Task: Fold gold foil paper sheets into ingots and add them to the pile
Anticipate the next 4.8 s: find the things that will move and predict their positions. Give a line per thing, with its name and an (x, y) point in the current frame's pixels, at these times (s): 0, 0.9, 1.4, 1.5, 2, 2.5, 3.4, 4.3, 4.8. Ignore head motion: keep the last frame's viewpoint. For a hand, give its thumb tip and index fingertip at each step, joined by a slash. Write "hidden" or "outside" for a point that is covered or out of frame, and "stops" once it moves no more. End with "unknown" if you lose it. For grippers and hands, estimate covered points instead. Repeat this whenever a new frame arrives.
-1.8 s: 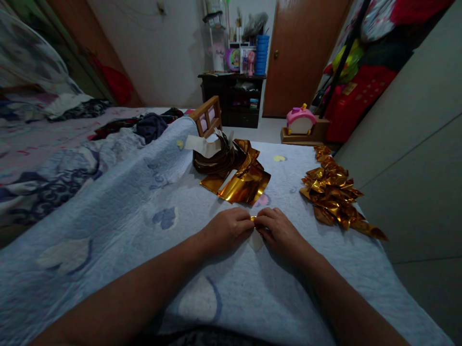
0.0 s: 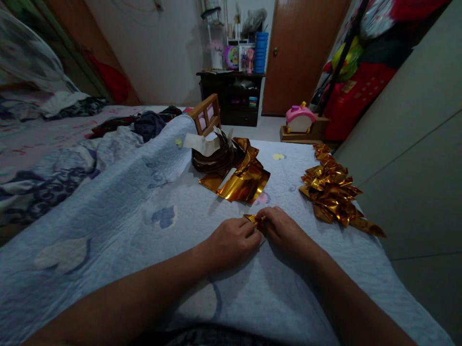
folded gold foil paper piece: (256, 223) (259, 231) stops
left hand: (257, 241)/(253, 242) (257, 236)/(257, 238) (254, 235)/(256, 237) stops
right hand: (267, 223)/(257, 223) (264, 230)/(258, 232) (264, 230)/(260, 231) (264, 230)/(261, 233) (262, 231)/(259, 235) (261, 232)/(259, 235) (259, 234)/(260, 235) stops

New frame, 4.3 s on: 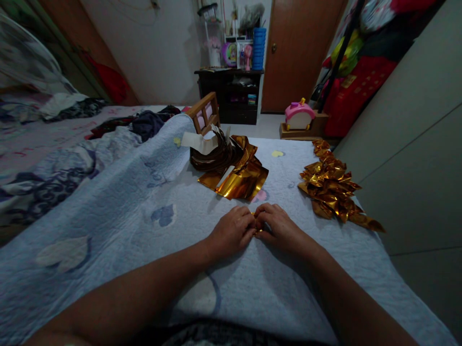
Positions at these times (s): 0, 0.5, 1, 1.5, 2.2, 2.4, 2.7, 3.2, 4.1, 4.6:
left hand: (254, 229)/(255, 230) (252, 231)/(254, 231) (252, 231)/(253, 233) (253, 233)/(251, 235) (248, 234)/(252, 235) (247, 238)/(252, 236) (244, 237)/(253, 235) (240, 227)/(251, 220) (247, 223)/(251, 223) (249, 227)/(249, 228)

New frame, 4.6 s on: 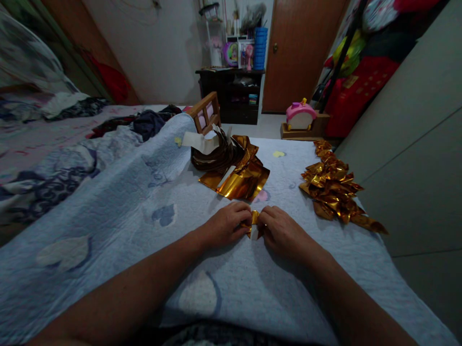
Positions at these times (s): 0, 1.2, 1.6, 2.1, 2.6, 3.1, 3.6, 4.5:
left hand: (250, 228)/(250, 229) (252, 236)/(252, 233) (252, 227)/(253, 231) (250, 225)/(252, 227) (252, 227)/(249, 228) (250, 223)/(248, 225) (250, 223)/(247, 224) (251, 221)/(248, 219)

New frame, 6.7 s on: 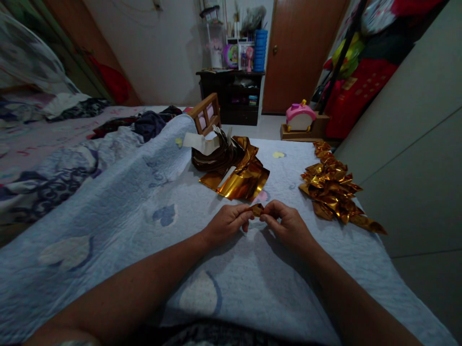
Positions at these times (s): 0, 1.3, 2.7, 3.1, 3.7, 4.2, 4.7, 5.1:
folded gold foil paper piece: (257, 210) (257, 211) (255, 224) (254, 220) (254, 221) (258, 216) stops
left hand: (253, 213)/(254, 222) (251, 213)/(250, 223) (255, 224)/(256, 232) (252, 220)/(252, 228) (256, 224)/(251, 232) (254, 223)/(245, 231) (256, 223)/(249, 235) (254, 219)/(247, 232)
right hand: (263, 216)/(263, 218) (262, 217)/(259, 224) (258, 231)/(260, 241) (260, 229)/(267, 240) (255, 232)/(260, 234) (257, 225)/(260, 229) (258, 226)/(256, 232) (259, 224)/(258, 233)

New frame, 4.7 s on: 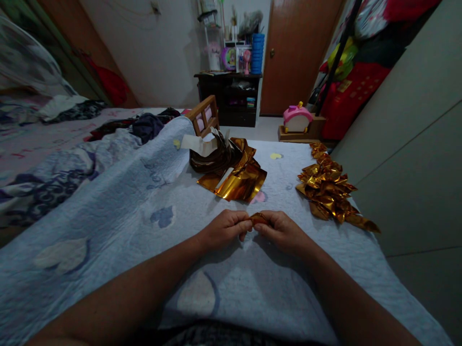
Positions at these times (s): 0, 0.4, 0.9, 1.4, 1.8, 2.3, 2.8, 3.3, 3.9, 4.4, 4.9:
left hand: (253, 223)/(247, 235) (251, 219)/(245, 232) (252, 224)/(254, 205) (249, 222)/(254, 212) (250, 217)/(254, 214) (249, 219)/(253, 215) (247, 225)/(255, 220) (244, 224)/(253, 219) (246, 221)/(249, 223) (246, 221)/(250, 219) (248, 226)/(252, 226)
right hand: (255, 227)/(253, 232) (256, 225)/(255, 234) (258, 223)/(253, 210) (255, 225)/(254, 211) (255, 226)/(258, 220) (257, 222)/(257, 222) (259, 222)/(259, 227) (256, 223)/(257, 228) (261, 221)/(258, 223) (260, 222)/(260, 222) (257, 226)/(263, 222)

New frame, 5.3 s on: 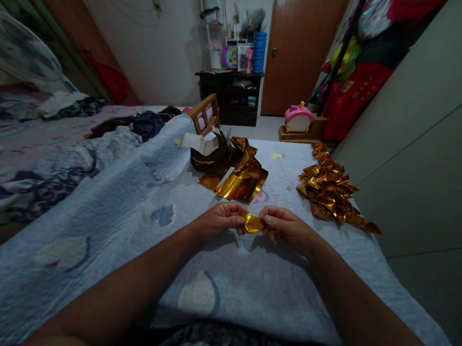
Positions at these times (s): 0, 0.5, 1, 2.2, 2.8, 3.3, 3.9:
folded gold foil paper piece: (253, 223) (254, 220) (254, 220) (253, 222) (254, 220) (253, 221) (261, 205)
left hand: (247, 222)/(248, 220) (247, 218)/(250, 218) (247, 221)/(249, 221) (249, 224)/(248, 221) (249, 224)/(247, 220) (250, 227)/(248, 221) (250, 223)/(250, 197)
right hand: (261, 220)/(262, 224) (261, 224)/(261, 221) (261, 225)/(261, 219) (259, 224)/(262, 223) (259, 227)/(262, 219) (257, 229)/(262, 220) (270, 210)/(271, 209)

